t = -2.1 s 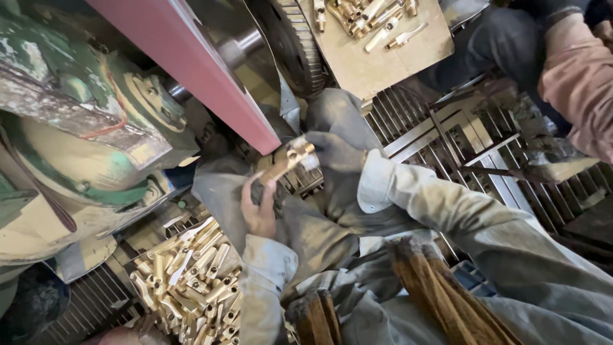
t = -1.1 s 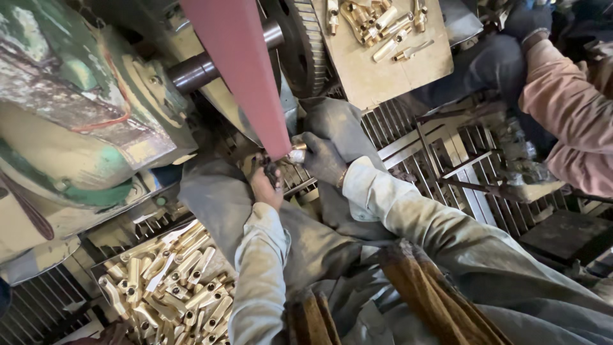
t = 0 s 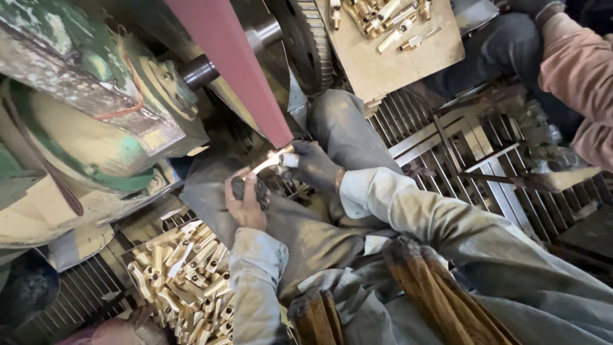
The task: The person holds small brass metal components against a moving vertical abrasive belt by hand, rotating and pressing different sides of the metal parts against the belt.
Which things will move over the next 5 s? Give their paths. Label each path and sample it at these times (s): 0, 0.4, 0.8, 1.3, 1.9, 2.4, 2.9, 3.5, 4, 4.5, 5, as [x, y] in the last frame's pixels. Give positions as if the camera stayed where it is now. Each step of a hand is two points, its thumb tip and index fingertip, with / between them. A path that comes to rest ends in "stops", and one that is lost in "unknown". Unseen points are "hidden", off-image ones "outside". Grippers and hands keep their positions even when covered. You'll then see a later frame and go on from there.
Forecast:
brass lever handle: [269, 161] [275, 151] [283, 155] [296, 166] [379, 8] hidden hidden hidden hidden hidden hidden
brass lever handle: hidden hidden hidden hidden hidden hidden hidden [275, 244] [327, 217] [318, 176] [300, 140]
small dark cloth pad: [249, 190] [256, 172] [267, 168] [289, 195] [254, 252] [235, 283] hidden hidden [295, 235] [289, 195] [279, 157]
left hand: [253, 176]/[248, 170] [266, 159]/[259, 159] [276, 153]/[265, 158] [304, 179]/[285, 178] [269, 222]/[265, 223] [238, 265]/[236, 271] [240, 251]/[221, 241] [288, 260]/[274, 247] [307, 237]/[294, 216] [300, 190]/[295, 178] [285, 154]/[284, 148]
right hand: [281, 159]/[274, 157] [287, 146]/[279, 144] [290, 148]/[283, 147] [304, 180]/[295, 170] outside outside [386, 112]/[383, 104] [306, 225]/[290, 229] [342, 229]/[328, 205] [337, 173]/[326, 158] [315, 136]/[317, 132]

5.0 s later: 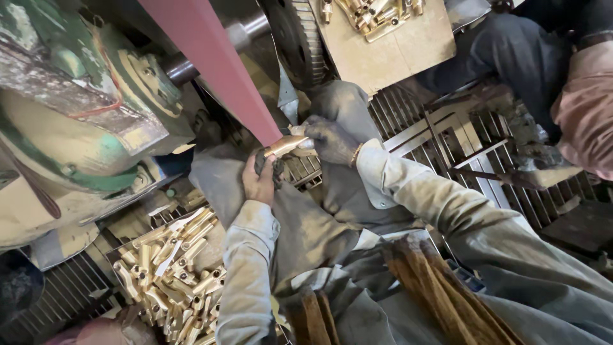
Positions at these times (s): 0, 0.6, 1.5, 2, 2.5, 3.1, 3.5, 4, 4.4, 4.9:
brass lever handle: [286, 146] [288, 152] [284, 155] [294, 161] [291, 155] [318, 182] [297, 151] [288, 142] [290, 141] [296, 161]
small dark cloth pad: [265, 163] [270, 166] [267, 170] [272, 184] [274, 169] [286, 212] [277, 172] [271, 163] [271, 162] [272, 185]
left hand: [272, 159]/[271, 154] [275, 158]/[276, 155] [273, 163]/[271, 159] [281, 180]/[276, 168] [280, 161]/[285, 163] [287, 196]/[296, 198] [284, 167]/[284, 163] [277, 153]/[279, 147] [276, 153]/[278, 150] [280, 177]/[277, 168]
right hand: [302, 143]/[304, 138] [298, 145]/[297, 140] [297, 147]/[292, 139] [313, 158]/[305, 145] [308, 144]/[303, 137] [334, 179]/[322, 165] [321, 138]/[309, 132] [306, 127]/[300, 127] [307, 126]/[301, 125] [323, 156]/[312, 144]

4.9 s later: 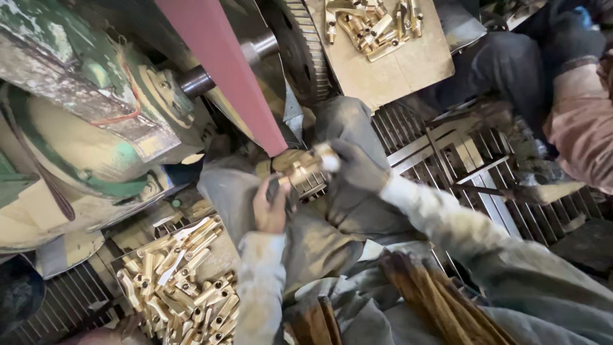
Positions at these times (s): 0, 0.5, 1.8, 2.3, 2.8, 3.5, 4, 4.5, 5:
brass lever handle: [304, 170] [302, 171] [299, 150] [299, 150] [293, 175] [284, 158] [286, 157] [278, 165] [328, 238]
small dark cloth pad: [279, 193] [278, 191] [287, 168] [292, 165] [264, 203] [264, 175] [270, 175] [276, 182] [301, 245]
left hand: [287, 185]/[285, 176] [287, 186]/[284, 177] [287, 161]/[288, 158] [288, 158]/[298, 151] [268, 190]/[265, 183] [264, 161]/[257, 163] [274, 163]/[267, 167] [284, 170]/[273, 170] [296, 226]/[315, 223]
right hand: [330, 165]/[319, 153] [324, 156]/[313, 150] [317, 139]/[316, 135] [318, 146]/[316, 135] [313, 169]/[308, 156] [297, 140]/[293, 143] [293, 138]/[286, 141] [279, 160]/[278, 164] [312, 230]/[294, 205]

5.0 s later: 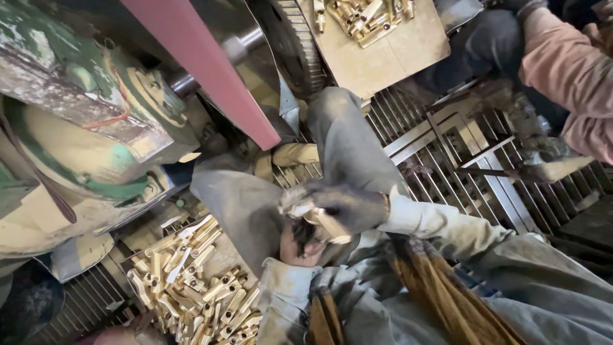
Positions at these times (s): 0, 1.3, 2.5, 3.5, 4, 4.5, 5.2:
brass lever handle: [328, 223] [285, 139] [289, 188] [269, 150] [274, 150] [382, 103] [379, 41]
small dark cloth pad: [303, 233] [270, 164] [265, 215] [255, 172] [270, 165] [307, 203] [215, 243]
left hand: [297, 214]/[315, 210] [262, 153]/[265, 150] [269, 204]/[264, 190] [262, 159]/[257, 162] [278, 151]/[265, 155] [319, 192]/[308, 183] [204, 229]/[211, 232]
right hand: [309, 215]/[290, 191] [298, 138]/[293, 131] [315, 190]/[307, 167] [283, 145]/[275, 144] [278, 146]/[273, 150] [391, 100]/[380, 100] [401, 32]/[398, 34]

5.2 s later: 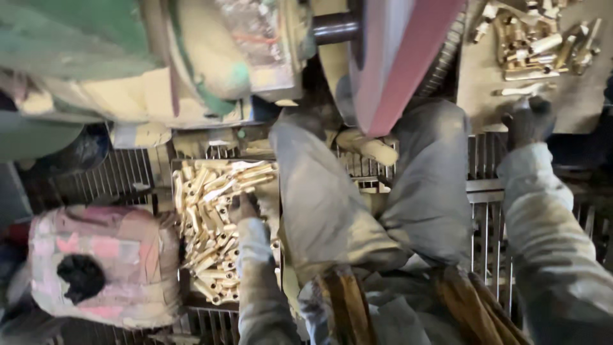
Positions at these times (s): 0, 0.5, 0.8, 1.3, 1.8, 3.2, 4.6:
brass lever handle: hidden hidden hidden [357, 227] [400, 202] [365, 154] [386, 225]
small dark cloth pad: [243, 201] [258, 193] [264, 206] [331, 241] [349, 208] [337, 156] [339, 225]
left hand: [240, 184]/[244, 189] [249, 175]/[252, 180] [251, 196]/[258, 197] [341, 255]/[337, 230] [364, 220]/[357, 192] [350, 155]/[348, 150] [357, 228]/[359, 209]
right hand: [533, 93]/[527, 94] [470, 164]/[475, 158] [476, 169]/[487, 160] [371, 237]/[358, 199] [420, 210]/[415, 190] [385, 158]/[377, 153] [399, 250]/[411, 213]

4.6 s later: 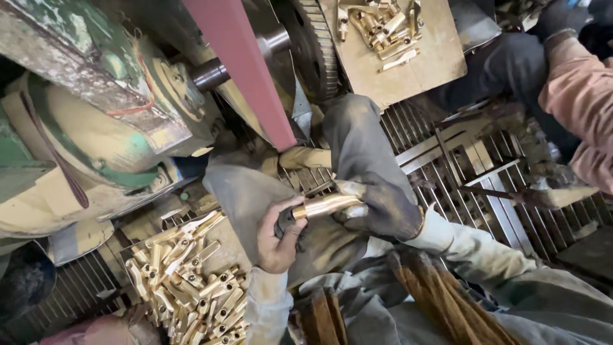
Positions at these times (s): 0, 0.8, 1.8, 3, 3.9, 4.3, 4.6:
brass lever handle: [327, 204] [327, 196] [299, 153] [314, 169] [302, 144] [306, 145] [313, 161]
small dark cloth pad: [287, 222] [290, 215] [286, 173] [288, 193] [288, 162] [296, 165] [294, 184]
left hand: [304, 219]/[299, 201] [301, 210]/[297, 202] [288, 163]/[287, 157] [295, 184]/[293, 178] [287, 153]/[291, 152] [295, 158]/[300, 160] [287, 169]/[293, 168]
right hand: [348, 222]/[339, 184] [343, 196]/[331, 180] [312, 143]/[307, 140] [337, 158]/[325, 152] [320, 132]/[315, 127] [318, 143]/[317, 130] [334, 166]/[331, 148]

